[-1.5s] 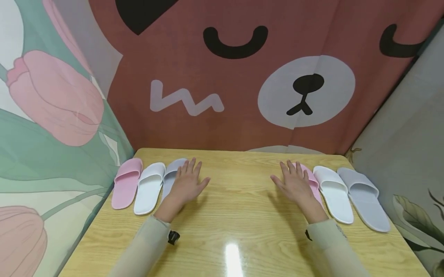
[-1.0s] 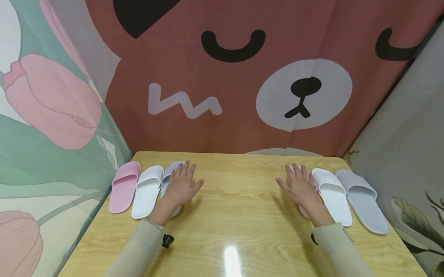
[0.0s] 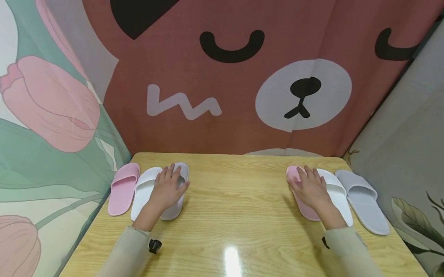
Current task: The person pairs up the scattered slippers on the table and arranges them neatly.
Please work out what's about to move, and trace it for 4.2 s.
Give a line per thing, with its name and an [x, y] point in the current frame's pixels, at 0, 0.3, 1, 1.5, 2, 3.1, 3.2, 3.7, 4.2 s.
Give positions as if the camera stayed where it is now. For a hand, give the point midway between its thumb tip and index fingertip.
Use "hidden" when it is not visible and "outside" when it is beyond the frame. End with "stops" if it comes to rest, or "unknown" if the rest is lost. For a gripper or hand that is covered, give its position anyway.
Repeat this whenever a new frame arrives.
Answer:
white slipper: [144, 193] [144, 193] [144, 193] [144, 193] [144, 193] [153, 194] stops
left hand: [185, 175] [181, 176] [173, 173] [165, 173] [160, 174] stops
right hand: [295, 174] [300, 175] [311, 175] [318, 175] stops

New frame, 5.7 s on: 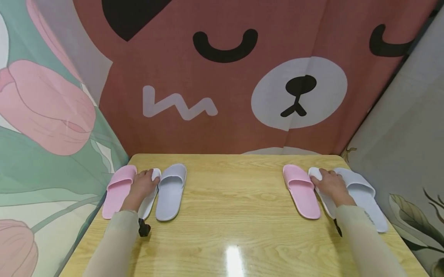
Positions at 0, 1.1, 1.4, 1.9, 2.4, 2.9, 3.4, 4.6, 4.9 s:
white slipper: [148, 195] [148, 196] [148, 196] [148, 195] [148, 194] [148, 191] [152, 188] [160, 185] [162, 185]
white slipper: [326, 195] [325, 195] [326, 194] [326, 194] [325, 191] [324, 190] [320, 187] [314, 183] [312, 183]
left hand: [156, 174] [155, 175] [155, 174] [156, 173] [155, 171] [156, 169] [161, 165] [169, 161] [172, 161]
right hand: [319, 173] [318, 173] [318, 173] [319, 172] [318, 169] [316, 167] [312, 164] [306, 161] [304, 161]

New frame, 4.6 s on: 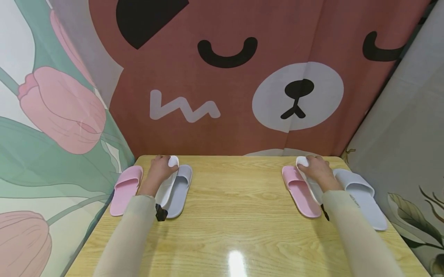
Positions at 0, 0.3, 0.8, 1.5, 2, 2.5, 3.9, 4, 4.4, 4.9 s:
white slipper: [165, 184] [168, 183] [172, 182] [178, 180] [183, 180] [186, 179] [198, 177] [199, 176] [202, 177] [206, 175]
white slipper: [314, 182] [312, 182] [308, 181] [303, 180] [298, 179] [295, 178] [281, 177] [280, 177] [276, 176] [271, 174]
left hand: [174, 161] [176, 161] [181, 161] [187, 159] [192, 158] [195, 158] [207, 157] [207, 157] [211, 158] [215, 157]
right hand: [306, 161] [304, 161] [300, 160] [295, 159] [291, 158] [288, 157] [275, 156] [273, 157] [270, 156] [266, 155]

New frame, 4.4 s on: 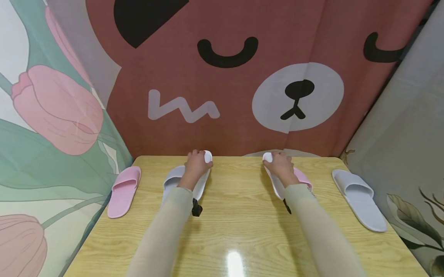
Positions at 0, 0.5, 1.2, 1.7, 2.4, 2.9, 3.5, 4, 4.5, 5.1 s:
white slipper: [201, 178] [206, 176] [214, 176] [216, 177] [220, 178] [223, 178] stops
white slipper: [276, 177] [271, 175] [267, 176] [262, 175] [257, 176] [255, 175] [253, 176] [250, 176] stops
left hand: [210, 158] [214, 158] [223, 158] [224, 160] [228, 161] [231, 161] stops
right hand: [270, 157] [266, 156] [262, 157] [258, 157] [254, 157] [252, 157] [249, 157] [247, 158] [245, 159] [244, 161]

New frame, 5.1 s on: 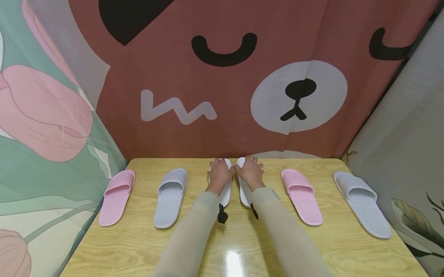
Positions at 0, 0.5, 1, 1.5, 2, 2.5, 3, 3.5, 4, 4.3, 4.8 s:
left hand: [230, 165] [230, 165] [228, 163] [227, 161] [226, 160] [222, 160] [220, 160] [214, 161] [210, 162] [206, 162] unknown
right hand: [243, 163] [243, 164] [245, 162] [245, 161] [247, 159] [249, 158] [253, 158] [258, 159] [262, 159] [264, 160] [267, 161]

